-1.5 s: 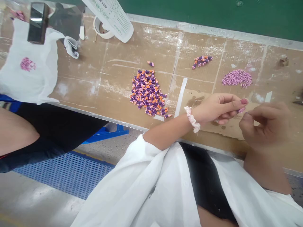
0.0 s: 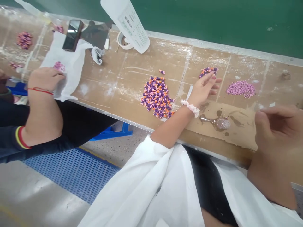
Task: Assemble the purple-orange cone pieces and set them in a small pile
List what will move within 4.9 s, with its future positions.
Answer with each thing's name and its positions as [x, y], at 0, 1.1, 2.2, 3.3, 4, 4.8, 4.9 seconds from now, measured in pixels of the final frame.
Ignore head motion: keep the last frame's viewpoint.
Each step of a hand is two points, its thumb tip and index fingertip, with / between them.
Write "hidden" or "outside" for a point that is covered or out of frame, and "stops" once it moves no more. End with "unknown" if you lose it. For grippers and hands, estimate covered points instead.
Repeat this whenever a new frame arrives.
purple-orange cone piece: [162, 72] [180, 66] [237, 104] [239, 114] [243, 110] [247, 111] [247, 111]
left hand: [216, 76]/[217, 72] [185, 61]/[184, 67] [242, 104]/[238, 105] [251, 111]/[241, 113] [245, 110]/[239, 115] [247, 112]/[246, 119] [248, 113]/[246, 119]
right hand: [256, 113]/[260, 112] [256, 103]/[255, 98] [250, 101]/[250, 101] [239, 118]/[257, 107] [239, 117]/[255, 103] [243, 115]/[260, 103] [242, 116]/[260, 103]

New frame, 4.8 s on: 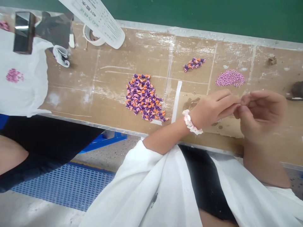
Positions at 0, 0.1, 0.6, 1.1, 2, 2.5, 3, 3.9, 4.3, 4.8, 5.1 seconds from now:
purple-orange cone piece: [239, 103] [239, 104] [228, 92] [219, 83] [237, 105] [237, 105] [234, 104] [216, 84] [209, 77] stops
left hand: [239, 105]/[239, 111] [240, 105]/[238, 111] [233, 90]/[231, 93] [227, 83]/[214, 75] [245, 102]/[235, 103] [245, 102]/[232, 103] [246, 105]/[230, 104] [199, 67]/[198, 52] [150, 75]/[148, 74] [151, 76]/[152, 78] [181, 71]/[180, 72]
right hand: [235, 108]/[252, 94] [235, 108]/[252, 94] [231, 113]/[250, 90] [218, 122]/[212, 110] [242, 110]/[251, 116] [239, 111]/[248, 116] [237, 113]/[244, 116] [238, 106]/[236, 106] [241, 103]/[238, 104] [247, 92]/[242, 89] [239, 91]/[238, 88]

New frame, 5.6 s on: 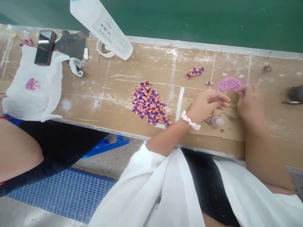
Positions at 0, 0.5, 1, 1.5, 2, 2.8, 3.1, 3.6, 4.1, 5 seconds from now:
purple-orange cone piece: [205, 88] [235, 103] [235, 104] [235, 105] [231, 108] [239, 105] [239, 105] [225, 89] [217, 87] [237, 110]
left hand: [225, 100]/[227, 102] [242, 108]/[237, 106] [241, 109]/[233, 109] [240, 107]/[235, 108] [240, 113]/[230, 113] [236, 111]/[236, 114] [235, 111]/[238, 115] [227, 94]/[229, 94] [220, 90]/[218, 82] [239, 108]/[238, 107]
right hand: [238, 94]/[239, 94] [239, 107]/[239, 106] [235, 110]/[240, 105] [232, 111]/[236, 107] [231, 114]/[231, 112] [234, 114]/[249, 116] [231, 117]/[248, 117] [239, 112]/[251, 114] [221, 125]/[222, 126] [243, 111]/[260, 114]

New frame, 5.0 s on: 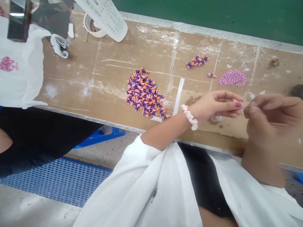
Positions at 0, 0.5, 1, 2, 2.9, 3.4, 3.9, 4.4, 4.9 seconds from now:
left hand: [243, 104]/[241, 102] [243, 105]/[240, 103] [242, 105]/[236, 102] [209, 79]/[214, 79] [155, 85]/[153, 83] [167, 75]/[167, 77] [223, 85]/[218, 82] [225, 85]/[223, 84] [220, 89]/[223, 87]
right hand: [247, 107]/[265, 111] [243, 111]/[257, 115] [236, 114]/[247, 118] [237, 105]/[241, 102] [238, 106]/[244, 102] [229, 96]/[226, 90] [222, 93]/[220, 88] [236, 90]/[232, 86] [224, 91]/[224, 89]

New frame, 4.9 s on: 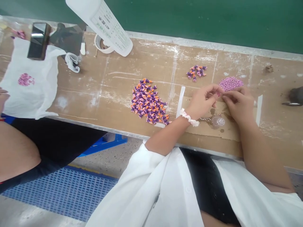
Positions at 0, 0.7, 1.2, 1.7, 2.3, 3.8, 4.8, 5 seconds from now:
purple-orange cone piece: [219, 94] [228, 104] [233, 108] [237, 109] [236, 101] [235, 106] [233, 110] [216, 84]
left hand: [220, 95]/[222, 93] [236, 106]/[231, 105] [235, 107]/[232, 110] [238, 109]/[237, 111] [236, 102]/[237, 103] [237, 104]/[234, 106] [240, 111]/[232, 108] [217, 83]/[217, 82]
right hand: [224, 96]/[224, 95] [231, 104]/[231, 104] [232, 111]/[238, 107] [235, 112]/[250, 117] [242, 112]/[256, 115] [238, 115]/[247, 115] [234, 115]/[235, 118] [243, 108]/[247, 104]

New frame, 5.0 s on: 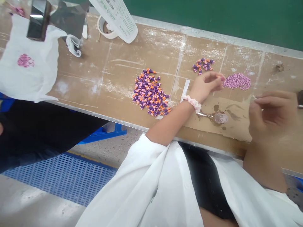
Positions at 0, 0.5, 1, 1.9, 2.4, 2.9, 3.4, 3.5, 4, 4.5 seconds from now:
purple-orange cone piece: hidden hidden hidden [226, 89] [228, 96] [242, 110] [240, 105] [241, 106] [243, 110] [242, 107]
left hand: [224, 78]/[224, 77] [186, 68]/[184, 65] [156, 75]/[159, 73] [230, 91]/[228, 92] [230, 97]/[225, 102] [253, 114]/[240, 112] [256, 112]/[241, 110] [256, 114]/[243, 110] [256, 114]/[243, 114] [249, 111]/[244, 112]
right hand: [249, 106]/[254, 101] [250, 104]/[249, 103] [253, 104]/[253, 104] [232, 95]/[229, 92] [235, 93]/[234, 96] [242, 110]/[244, 109] [240, 114]/[257, 111] [241, 114]/[258, 115] [244, 116]/[262, 118] [249, 114]/[267, 117]

